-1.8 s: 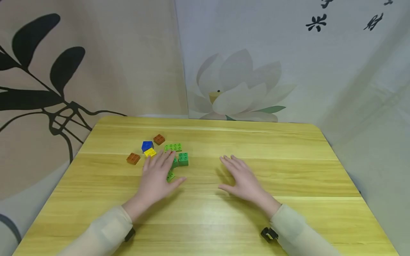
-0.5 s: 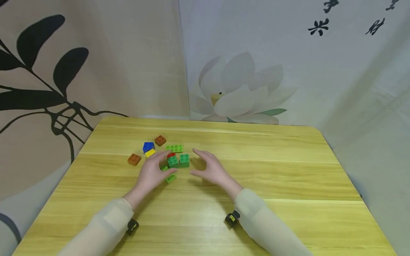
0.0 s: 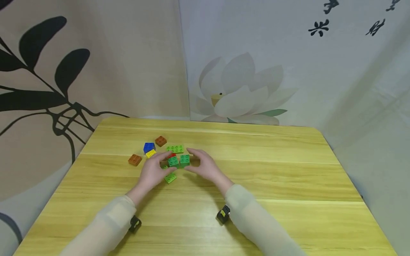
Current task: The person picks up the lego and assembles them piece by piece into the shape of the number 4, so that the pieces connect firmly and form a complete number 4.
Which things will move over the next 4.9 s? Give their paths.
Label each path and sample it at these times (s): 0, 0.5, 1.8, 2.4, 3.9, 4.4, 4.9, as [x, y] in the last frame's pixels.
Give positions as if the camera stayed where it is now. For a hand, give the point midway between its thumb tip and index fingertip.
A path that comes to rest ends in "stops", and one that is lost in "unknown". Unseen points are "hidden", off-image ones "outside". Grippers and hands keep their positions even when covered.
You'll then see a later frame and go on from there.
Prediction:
green square brick: [185, 161] [185, 161] [204, 163] [216, 163] [216, 164] stops
green square brick: [173, 163] [173, 163] [174, 164] [186, 162] [213, 155] [216, 156] [217, 156]
left hand: [170, 159] [170, 161] [171, 162] [183, 160] [210, 153] [213, 153] [214, 154]
right hand: [182, 158] [182, 157] [201, 161] [214, 161] stops

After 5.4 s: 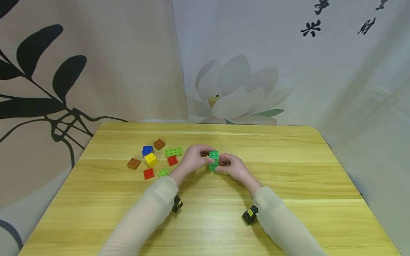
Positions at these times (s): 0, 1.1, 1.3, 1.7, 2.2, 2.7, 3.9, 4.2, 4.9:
left hand: [211, 155] [211, 157] [211, 157] [211, 157] [211, 157] [211, 156] [170, 171] [167, 176] [168, 178]

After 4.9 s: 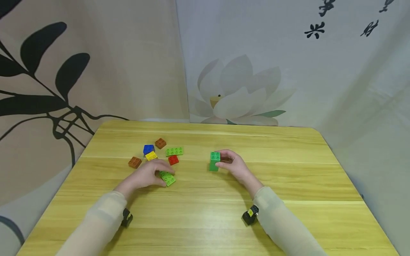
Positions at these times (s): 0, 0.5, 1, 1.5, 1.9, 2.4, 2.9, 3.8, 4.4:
lime green long plate: [167, 178] [168, 178] [170, 177] [177, 170] [185, 166] [197, 162] [206, 157] [213, 153] [214, 154]
left hand: [167, 179] [169, 180] [170, 177] [178, 169] [186, 165] [198, 161] [206, 156] [213, 153] [214, 154]

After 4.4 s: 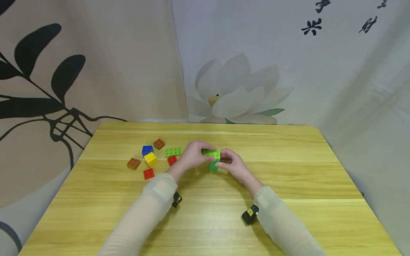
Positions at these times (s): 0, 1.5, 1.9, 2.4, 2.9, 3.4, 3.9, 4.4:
left hand: [212, 154] [212, 155] [212, 155] [198, 146] [178, 145] [177, 148] [177, 150] [176, 151]

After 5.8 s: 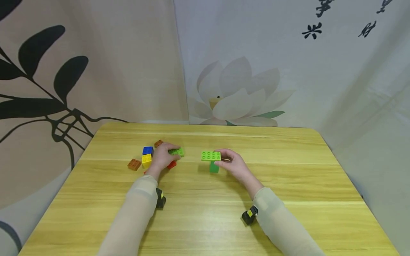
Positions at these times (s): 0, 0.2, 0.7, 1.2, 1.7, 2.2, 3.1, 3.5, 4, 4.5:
lime green long plate: [176, 152] [176, 151] [184, 148] [196, 148] [201, 152] stops
left hand: [176, 151] [176, 150] [186, 146] [199, 148] [203, 153] stops

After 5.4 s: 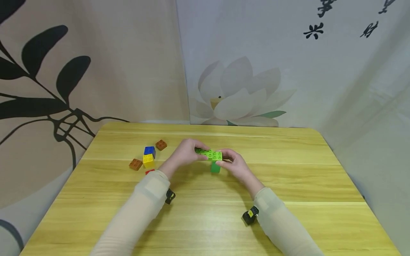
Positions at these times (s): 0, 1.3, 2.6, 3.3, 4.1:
left hand: [205, 154] [205, 154] [177, 151] [171, 160] [170, 164]

